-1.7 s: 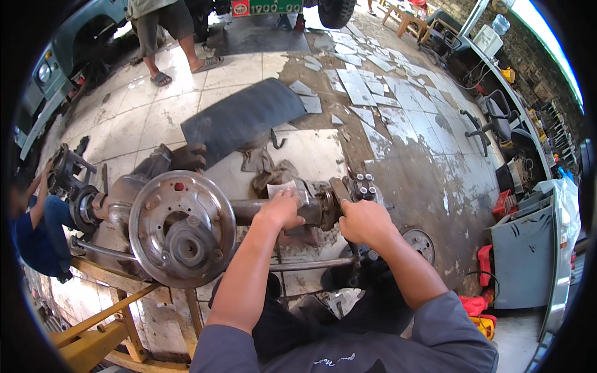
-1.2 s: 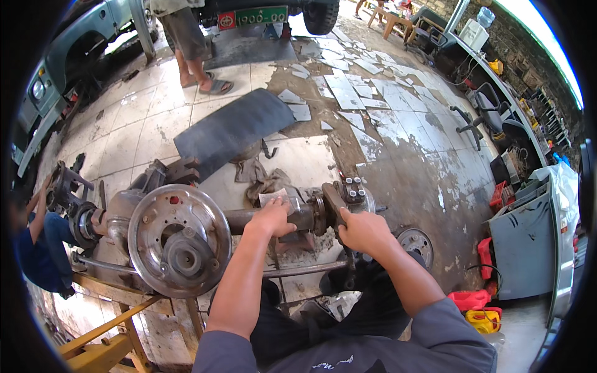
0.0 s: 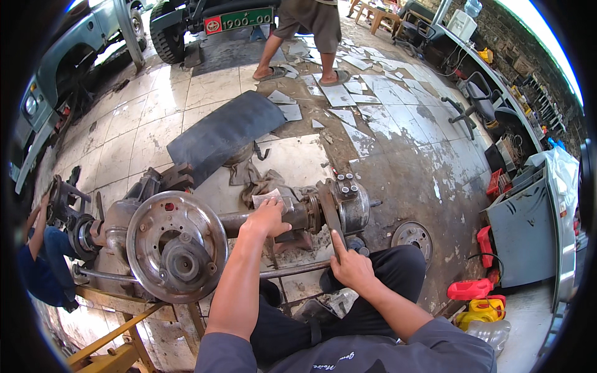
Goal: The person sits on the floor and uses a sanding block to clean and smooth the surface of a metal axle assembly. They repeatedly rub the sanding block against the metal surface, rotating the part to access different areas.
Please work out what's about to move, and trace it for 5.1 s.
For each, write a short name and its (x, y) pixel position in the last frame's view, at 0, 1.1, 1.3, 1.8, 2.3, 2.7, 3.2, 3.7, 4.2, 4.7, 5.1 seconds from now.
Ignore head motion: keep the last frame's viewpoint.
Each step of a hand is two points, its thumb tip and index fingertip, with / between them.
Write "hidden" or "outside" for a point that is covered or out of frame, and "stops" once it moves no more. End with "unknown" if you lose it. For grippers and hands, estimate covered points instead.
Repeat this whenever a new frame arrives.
wooden-handled wire brush: (331, 214) (327, 209) (324, 209) (323, 201) (322, 193) (324, 201) (323, 201) (328, 212) (330, 212) (328, 212) (332, 220)
right hand: (333, 259)/(337, 231) (324, 248)/(331, 220) (323, 249)/(328, 220) (321, 241)/(327, 213) (320, 227)/(326, 200) (324, 239)/(329, 211) (324, 239)/(328, 211) (328, 253)/(333, 224) (330, 255)/(335, 226) (330, 255)/(333, 226) (334, 266)/(338, 236)

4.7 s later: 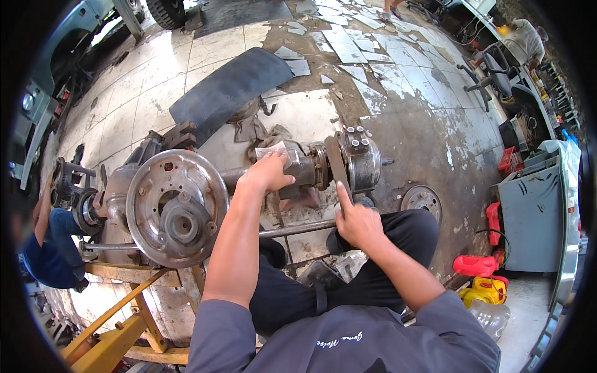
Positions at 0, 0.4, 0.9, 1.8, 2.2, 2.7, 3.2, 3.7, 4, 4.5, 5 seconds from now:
wooden-handled wire brush: (338, 168) (342, 176) (337, 166) (332, 146) (341, 178) (346, 185) (339, 150) (389, 104) (380, 92) (378, 94) (383, 95)
piece of sandpaper: (271, 152) (271, 152) (268, 153) (270, 151) (270, 153) (270, 152) (270, 152) (296, 144) (311, 147) (307, 146) (307, 145)
left hand: (291, 181)/(282, 156) (292, 181)/(283, 155) (288, 181)/(282, 156) (288, 180)/(281, 155) (291, 182)/(283, 156) (291, 181)/(283, 157) (291, 178)/(285, 158) (303, 156)/(305, 144) (318, 169)/(319, 157) (317, 183)/(317, 157) (315, 173)/(314, 153)
right hand: (338, 214)/(342, 183) (343, 226)/(348, 194) (340, 208)/(344, 177) (331, 183)/(337, 156) (341, 227)/(346, 195) (355, 230)/(359, 199) (350, 179)/(353, 156) (390, 127)/(392, 114) (385, 116)/(386, 100) (381, 119)/(381, 106) (383, 114)/(386, 105)

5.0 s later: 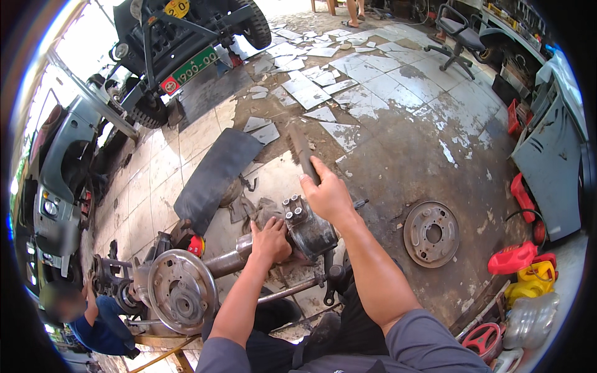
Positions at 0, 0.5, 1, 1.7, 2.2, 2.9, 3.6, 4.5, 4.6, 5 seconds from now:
left hand: (284, 243)/(283, 223) (286, 241)/(285, 222) (289, 243)/(287, 224) (289, 250)/(283, 222) (295, 253)/(286, 219) (298, 261)/(283, 221) (293, 256)/(284, 221) (296, 265)/(283, 223) (296, 271)/(283, 226) (298, 265)/(282, 224)

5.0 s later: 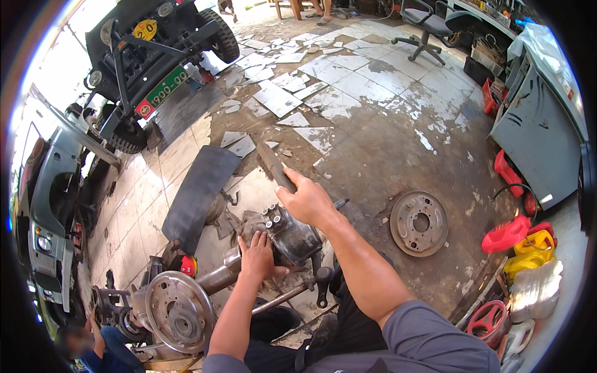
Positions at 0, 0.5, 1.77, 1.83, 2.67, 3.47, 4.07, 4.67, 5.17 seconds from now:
piece of sandpaper: (255, 232) (256, 235) (264, 246) (261, 242) (257, 238) (265, 227) (270, 238) (267, 237) (256, 231)
left hand: (286, 272)/(266, 234) (287, 274)/(266, 237) (290, 274)/(275, 248) (286, 268)/(271, 241) (287, 264)/(269, 237) (258, 239)/(269, 225) (270, 242)/(269, 240) (271, 246)/(274, 234) (274, 245)/(271, 236)

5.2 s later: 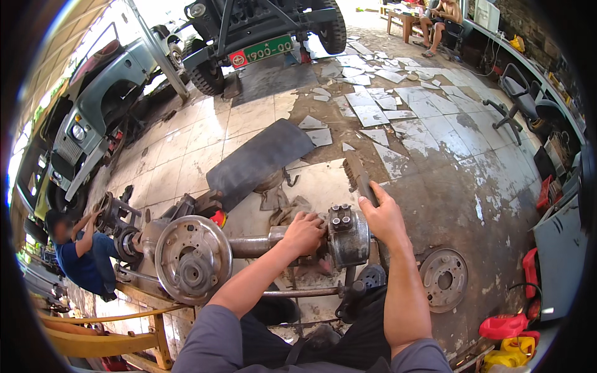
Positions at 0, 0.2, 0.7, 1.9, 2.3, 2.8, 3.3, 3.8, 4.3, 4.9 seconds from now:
piece of sandpaper: (311, 220) (311, 223) (315, 224) (308, 220) (308, 220) (309, 233) (308, 234) (309, 235) (307, 217) (306, 219)
left hand: (321, 241)/(322, 231) (322, 253)/(322, 227) (322, 263)/(321, 229) (318, 264)/(318, 225) (321, 264)/(319, 222) (323, 272)/(322, 235) (325, 269)/(319, 239) (330, 269)/(323, 240) (318, 251)/(318, 224) (320, 256)/(318, 221)

